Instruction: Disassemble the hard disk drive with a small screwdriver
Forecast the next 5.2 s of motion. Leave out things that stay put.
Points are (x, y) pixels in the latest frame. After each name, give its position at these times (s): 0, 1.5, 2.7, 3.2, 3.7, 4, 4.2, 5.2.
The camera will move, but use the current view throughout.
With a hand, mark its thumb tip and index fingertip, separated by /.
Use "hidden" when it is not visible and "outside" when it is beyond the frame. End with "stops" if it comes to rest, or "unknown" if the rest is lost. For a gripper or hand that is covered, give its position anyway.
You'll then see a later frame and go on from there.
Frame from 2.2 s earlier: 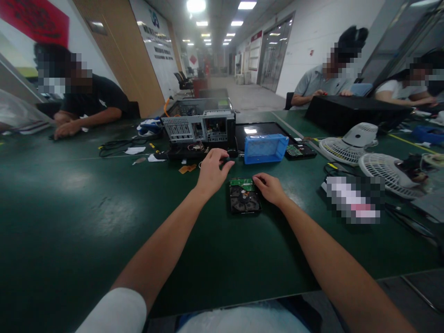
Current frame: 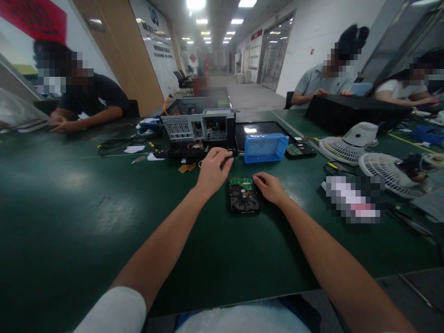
black hard disk drive: (244, 196) (244, 196) (243, 191) (236, 187) (231, 187) (221, 186) (188, 185) (177, 183)
green drive circuit board: (243, 182) (243, 182) (241, 178) (237, 173) (230, 171) (221, 171) (189, 170) (138, 182)
small green-handled screwdriver: (227, 161) (226, 158) (267, 178) (269, 174) (265, 175) (262, 176) (269, 175) (274, 171)
left hand: (230, 159)/(233, 154) (232, 159)/(232, 152) (235, 184)/(235, 180) (222, 180)/(231, 178) (215, 177)/(238, 178) (206, 176)/(232, 178) (171, 176)/(196, 176) unknown
right hand: (255, 178)/(253, 179) (256, 176)/(254, 175) (256, 177)/(258, 179) (256, 172)/(256, 170) unknown

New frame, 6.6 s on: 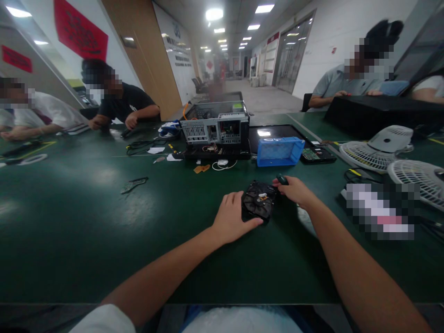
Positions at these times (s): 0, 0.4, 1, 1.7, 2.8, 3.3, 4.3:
green drive circuit board: (135, 185) (135, 185) (172, 184) (211, 183) (212, 190) (213, 189) (268, 184)
small green-handled screwdriver: (284, 183) (293, 183) (296, 180) (295, 180) (292, 180) (295, 178) (288, 187)
left hand: (259, 218)/(249, 192) (252, 220)/(242, 185) unknown
right hand: (278, 188)/(274, 182) (290, 187)/(292, 184) (291, 181)/(294, 182) (291, 182)/(293, 182) (288, 182)/(290, 176) (289, 177)/(292, 174) (275, 175)/(275, 173)

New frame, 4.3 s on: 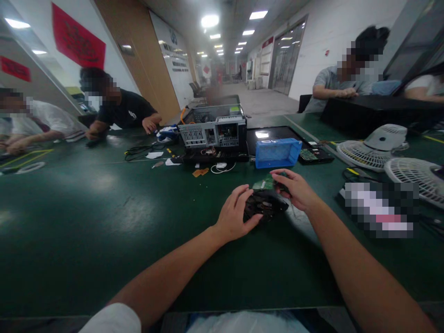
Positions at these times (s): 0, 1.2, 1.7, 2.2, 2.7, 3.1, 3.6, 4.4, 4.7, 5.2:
black hard disk drive: (266, 204) (251, 202) stops
green drive circuit board: (264, 186) (277, 187) (269, 198) (264, 194) (261, 199) (260, 200) stops
small green-handled screwdriver: (286, 188) (298, 190) (285, 194) (284, 197) (283, 201) (282, 200) (274, 192) (270, 192) stops
left hand: (260, 216)/(253, 189) (252, 220)/(251, 189) (284, 245)/(286, 238) (281, 245)/(287, 231) (281, 242)/(284, 234) (281, 242)/(283, 235) (281, 243)/(284, 236) (272, 228)/(271, 209) stops
right hand: (273, 176)/(273, 174) (283, 182)/(285, 173) (273, 187)/(273, 180) (273, 186)/(272, 180) (268, 190)/(265, 183) (267, 191)/(265, 184) (263, 195)/(262, 185) (261, 195)/(260, 188) stops

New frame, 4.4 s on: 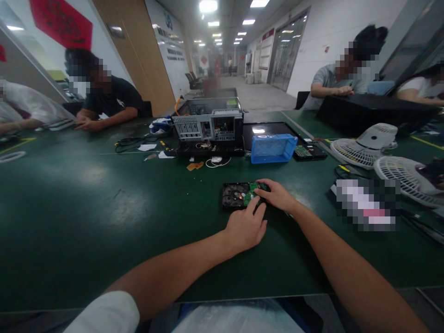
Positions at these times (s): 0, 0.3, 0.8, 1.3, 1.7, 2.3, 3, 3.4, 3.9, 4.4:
small green-handled screwdriver: (264, 187) (264, 187) (264, 188) (265, 188) (265, 187) (264, 187) (272, 185) stops
left hand: (265, 222)/(265, 203) (264, 222)/(262, 201) (264, 222)/(263, 202) (264, 222)/(259, 200) (263, 221)/(258, 199) (261, 217)/(257, 201) (266, 224)/(272, 210) (204, 189)/(209, 182) (191, 194)/(190, 192) (190, 184)/(196, 180)
right hand: (255, 190)/(255, 183) (256, 190)/(255, 182) (255, 190)/(256, 183) (255, 190)/(256, 183) (255, 190)/(256, 183) (253, 190)/(256, 185) (262, 186)/(265, 182) stops

